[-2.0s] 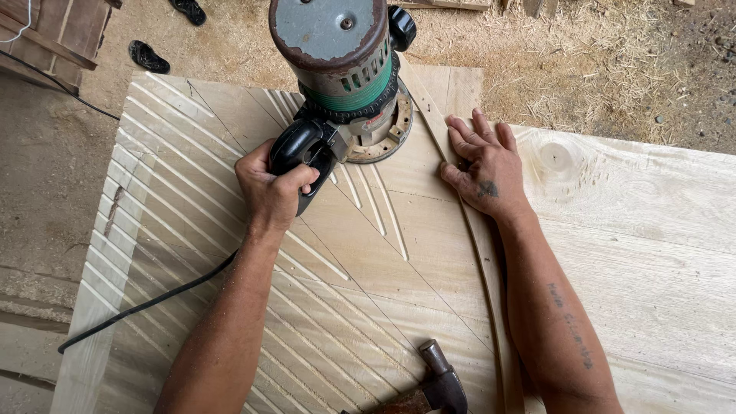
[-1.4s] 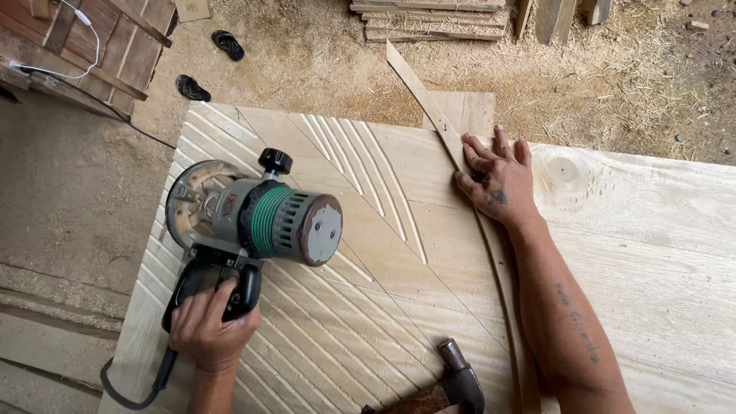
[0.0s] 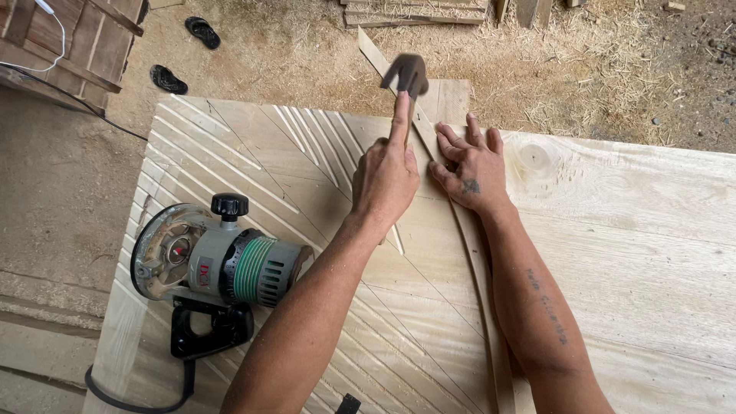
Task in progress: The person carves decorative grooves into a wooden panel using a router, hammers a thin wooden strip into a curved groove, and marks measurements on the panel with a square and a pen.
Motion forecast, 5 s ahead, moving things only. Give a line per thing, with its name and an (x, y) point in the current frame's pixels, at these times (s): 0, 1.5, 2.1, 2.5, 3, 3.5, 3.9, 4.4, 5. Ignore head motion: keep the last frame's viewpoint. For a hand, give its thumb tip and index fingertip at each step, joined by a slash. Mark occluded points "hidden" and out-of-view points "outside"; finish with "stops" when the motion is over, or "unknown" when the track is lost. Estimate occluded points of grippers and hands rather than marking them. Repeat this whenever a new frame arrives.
green and grey wood router: (221, 265) (231, 271) (225, 253) (264, 137) (332, 86) (333, 92) stops
claw hammer with wooden handle: (399, 127) (400, 379) stops
left hand: (410, 149)/(392, 92) (253, 338)/(220, 321) (223, 335)/(222, 311) (246, 219)/(238, 206) (304, 164)/(299, 160) (306, 161)/(299, 162) (300, 158)/(295, 156) (302, 157)/(297, 154) (301, 160)/(295, 159)
right hand: (432, 166)/(436, 134) (443, 170)/(433, 123) (440, 168)/(432, 118) (438, 160)/(445, 123) (438, 161)/(441, 118) (434, 160)/(437, 119) stops

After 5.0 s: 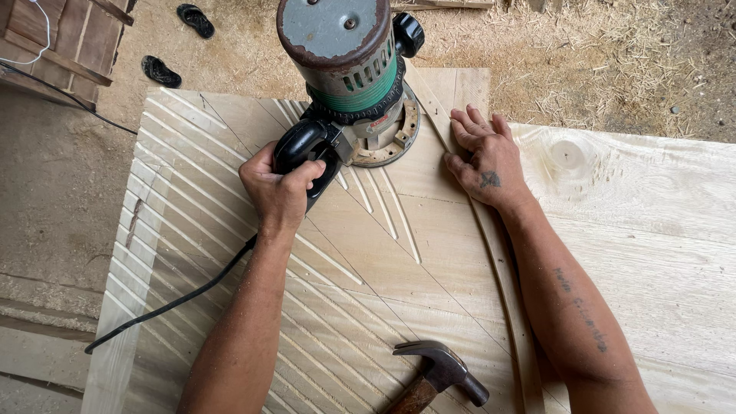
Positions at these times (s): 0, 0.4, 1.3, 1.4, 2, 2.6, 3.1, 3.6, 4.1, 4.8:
green and grey wood router: (351, 90) (350, 89) (220, 266) (219, 272) (227, 290) stops
claw hammer with wooden handle: (422, 390) (422, 390) (422, 390) (422, 390) (426, 375) (423, 130) (423, 131) (404, 184) (417, 350) outside
left hand: (314, 161)/(307, 161) (315, 165)/(308, 162) (232, 337)/(219, 328) (248, 350)/(230, 337) (435, 381)/(412, 353) (433, 153)/(411, 101) (433, 152)/(416, 96) (435, 191)/(410, 156) (435, 375)/(403, 315) (287, 394)/(266, 375)
right hand: (450, 161)/(452, 121) (451, 161)/(452, 119) (454, 153)/(461, 118) (455, 152)/(461, 118) (457, 147)/(463, 113) (454, 152)/(458, 117) (457, 152)/(459, 118) (443, 158)/(472, 94) (457, 120)/(467, 90) (572, 244)/(558, 208)

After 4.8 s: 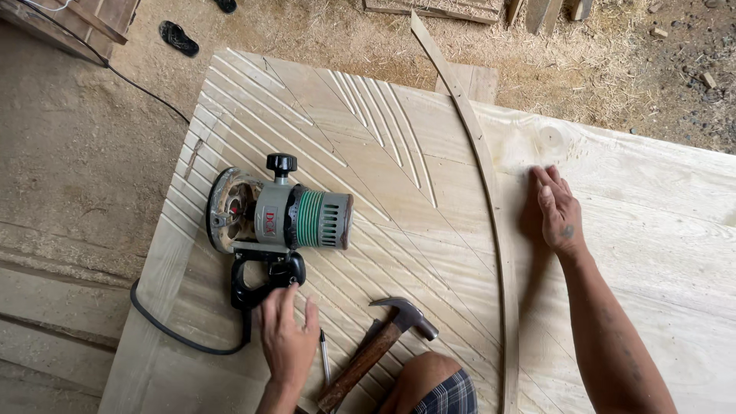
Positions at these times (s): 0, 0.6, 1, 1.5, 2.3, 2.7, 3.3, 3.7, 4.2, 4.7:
green and grey wood router: (279, 216) (280, 192) (389, 164) (442, 152) (445, 158) (438, 158) (325, 179) (307, 216) stops
claw hammer with wooden handle: (375, 348) (375, 348) (375, 348) (375, 348) (375, 348) (375, 348) (375, 348) (375, 348) (408, 280) (475, 149)
left hand: (315, 302)/(299, 285) (280, 256)/(273, 241) (363, 234)/(354, 227) (412, 220)/(407, 218) (429, 233)/(423, 223) (423, 235)/(418, 221) (315, 236)/(309, 226) (323, 313)/(312, 297) (420, 305)/(398, 292) (474, 178)/(464, 132)
right hand: (545, 187)/(536, 167) (530, 232)/(527, 216) (516, 238)/(522, 219) (502, 244)/(512, 221) (504, 245)/(511, 224) (505, 249)/(512, 228) (510, 243)/(512, 227) (502, 247)/(510, 228) stops

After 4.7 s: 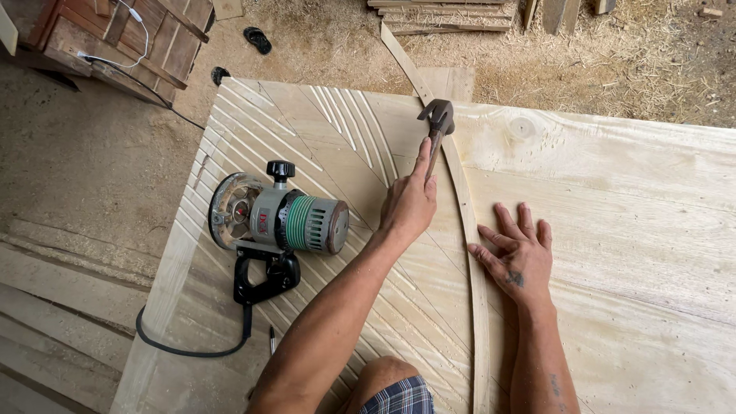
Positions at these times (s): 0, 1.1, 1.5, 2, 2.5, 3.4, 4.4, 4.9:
green and grey wood router: (277, 220) (277, 220) (277, 220) (277, 220) (277, 220) (277, 220) (353, 60) (350, 71)
claw hammer with wooden handle: (431, 152) outside outside outside outside (227, 403) hidden hidden
left hand: (435, 180)/(421, 135) outside outside outside outside (262, 333)/(255, 319) (301, 97)/(285, 97) (296, 89)/(281, 85)
right hand: (470, 248)/(482, 228) (530, 257)/(524, 246) outside outside (284, 355)/(308, 345) (300, 186)/(312, 155) (399, 36)/(400, 51) (385, 27)/(411, 35)

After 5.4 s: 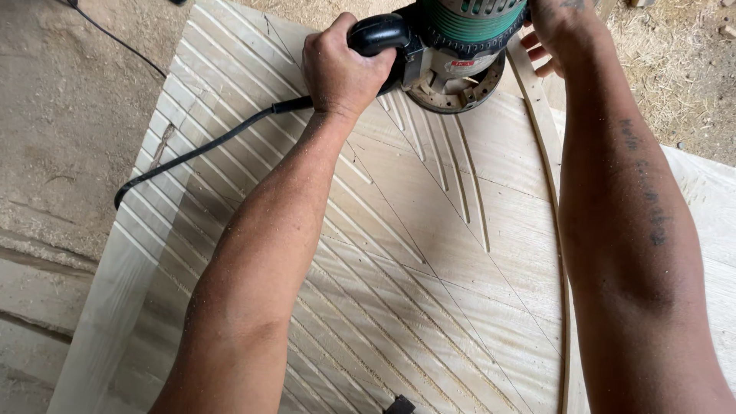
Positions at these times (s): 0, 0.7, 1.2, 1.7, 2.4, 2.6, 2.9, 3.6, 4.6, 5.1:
green and grey wood router: (458, 40) (449, 65) (447, 71) (446, 71) (451, 73) (455, 76) (456, 79) (474, 107) (431, 140) (422, 141)
left hand: (389, 49)/(367, 41) (384, 66)/(366, 43) (378, 71)/(363, 53) (379, 70)/(364, 51) (385, 70)/(367, 63) (388, 72)/(370, 68) (391, 78)/(375, 77) (410, 112)/(386, 110) (378, 116)/(351, 96) (383, 131)/(383, 126)
right hand: outside/(525, 16) (521, 21)/(530, 45) (517, 34)/(528, 55) (519, 37)/(530, 58) (524, 34)/(534, 57) (524, 33)/(533, 54) (521, 26)/(523, 57) (542, 59)/(538, 100) unknown

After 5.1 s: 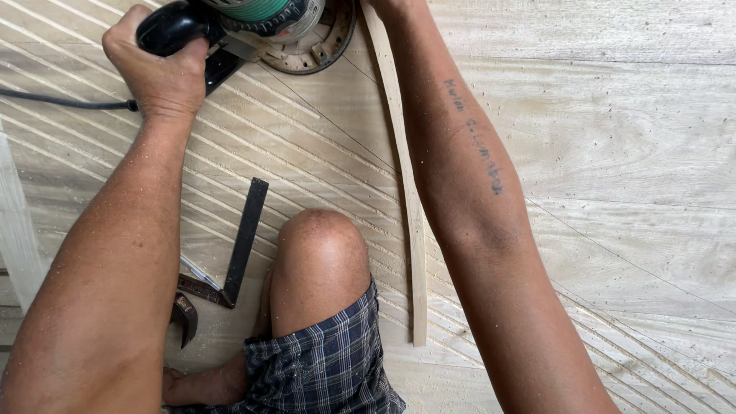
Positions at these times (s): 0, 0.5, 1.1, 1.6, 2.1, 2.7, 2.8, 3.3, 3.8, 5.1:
green and grey wood router: (270, 23) outside outside outside outside outside outside outside outside outside
left hand: (196, 34)/(188, 28) (200, 18)/(180, 13) outside outside outside outside outside outside/(213, 15) outside/(223, 8) outside

